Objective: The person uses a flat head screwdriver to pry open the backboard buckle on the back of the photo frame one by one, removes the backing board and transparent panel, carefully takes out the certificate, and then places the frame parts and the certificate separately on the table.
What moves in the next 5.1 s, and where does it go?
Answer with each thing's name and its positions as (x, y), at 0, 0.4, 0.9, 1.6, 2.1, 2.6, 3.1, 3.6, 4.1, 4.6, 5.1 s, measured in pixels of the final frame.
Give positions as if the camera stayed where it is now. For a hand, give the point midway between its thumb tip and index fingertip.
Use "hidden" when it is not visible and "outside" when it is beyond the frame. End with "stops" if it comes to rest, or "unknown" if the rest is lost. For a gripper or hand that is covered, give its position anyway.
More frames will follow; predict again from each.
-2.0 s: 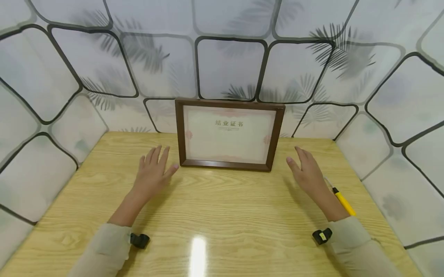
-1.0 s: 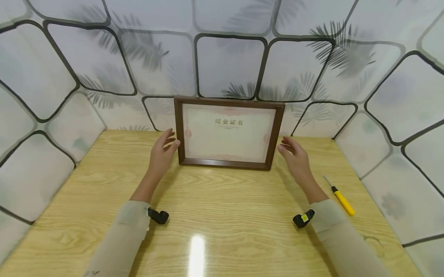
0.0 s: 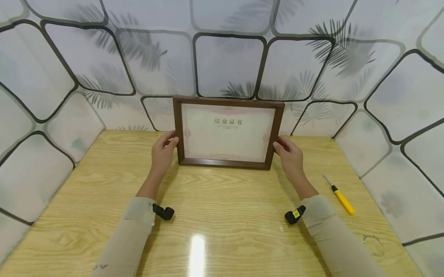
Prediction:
brown wooden photo frame: (227, 134) (228, 135) (228, 139) (229, 145) (229, 147) (229, 147) (228, 147) (228, 146) (227, 139) (228, 142) (228, 150)
left hand: (177, 134) (177, 136) (176, 142) (175, 149) (175, 148) (172, 132) (171, 117) (172, 110) (170, 108) (168, 116) (164, 133)
right hand: (275, 140) (276, 141) (277, 145) (281, 151) (280, 151) (284, 136) (287, 122) (288, 115) (289, 113) (293, 121) (298, 137)

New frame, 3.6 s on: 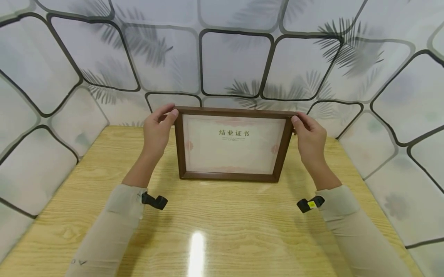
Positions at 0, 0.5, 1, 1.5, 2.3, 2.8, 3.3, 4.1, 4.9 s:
brown wooden photo frame: (232, 145) (232, 138) (233, 140) (233, 149) (232, 173) (230, 171) stops
left hand: (176, 107) (175, 105) (173, 113) (169, 130) (161, 168) (166, 173) (173, 172) (180, 183) (181, 184)
right hand: (294, 114) (295, 112) (299, 121) (304, 137) (307, 173) (299, 179) (291, 180) (284, 189) (281, 190)

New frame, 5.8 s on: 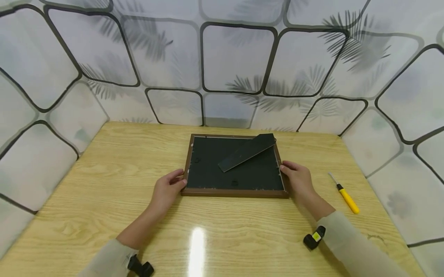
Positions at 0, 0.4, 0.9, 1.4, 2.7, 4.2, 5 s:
left hand: (185, 174) (185, 175) (184, 168) (184, 161) (179, 172) (185, 151) (199, 168)
right hand: (282, 163) (279, 161) (281, 171) (282, 179) (284, 151) (287, 173) (275, 163)

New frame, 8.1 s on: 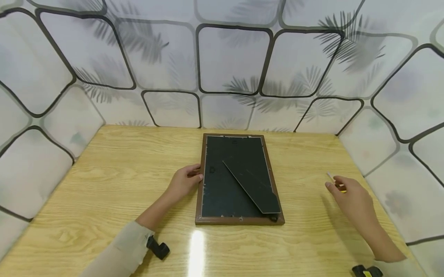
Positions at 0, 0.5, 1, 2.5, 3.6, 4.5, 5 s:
yellow-handled screwdriver: (341, 189) (341, 189) (343, 194) (302, 169) (245, 148) (231, 145) (226, 145)
right hand: (328, 181) (346, 192) (345, 194) (304, 173) (249, 151) (235, 147) (230, 147)

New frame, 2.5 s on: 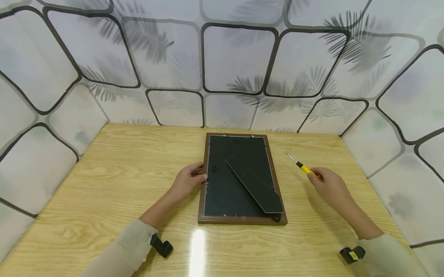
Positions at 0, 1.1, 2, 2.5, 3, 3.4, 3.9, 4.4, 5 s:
yellow-handled screwdriver: (306, 169) (248, 147) (234, 145) (229, 144) (228, 144) (228, 143) (227, 143) (227, 141) (225, 138)
right hand: (308, 173) (252, 150) (238, 146) (233, 146) (231, 146) (232, 144) (230, 141) (233, 140) (230, 136)

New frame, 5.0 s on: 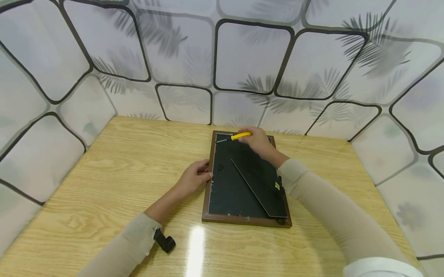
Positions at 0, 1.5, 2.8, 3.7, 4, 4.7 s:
yellow-handled screwdriver: (234, 137) (224, 129) (221, 125) (247, 150) (249, 156) (241, 179)
right hand: (238, 135) (223, 126) (221, 124) (251, 150) (255, 156) (247, 179)

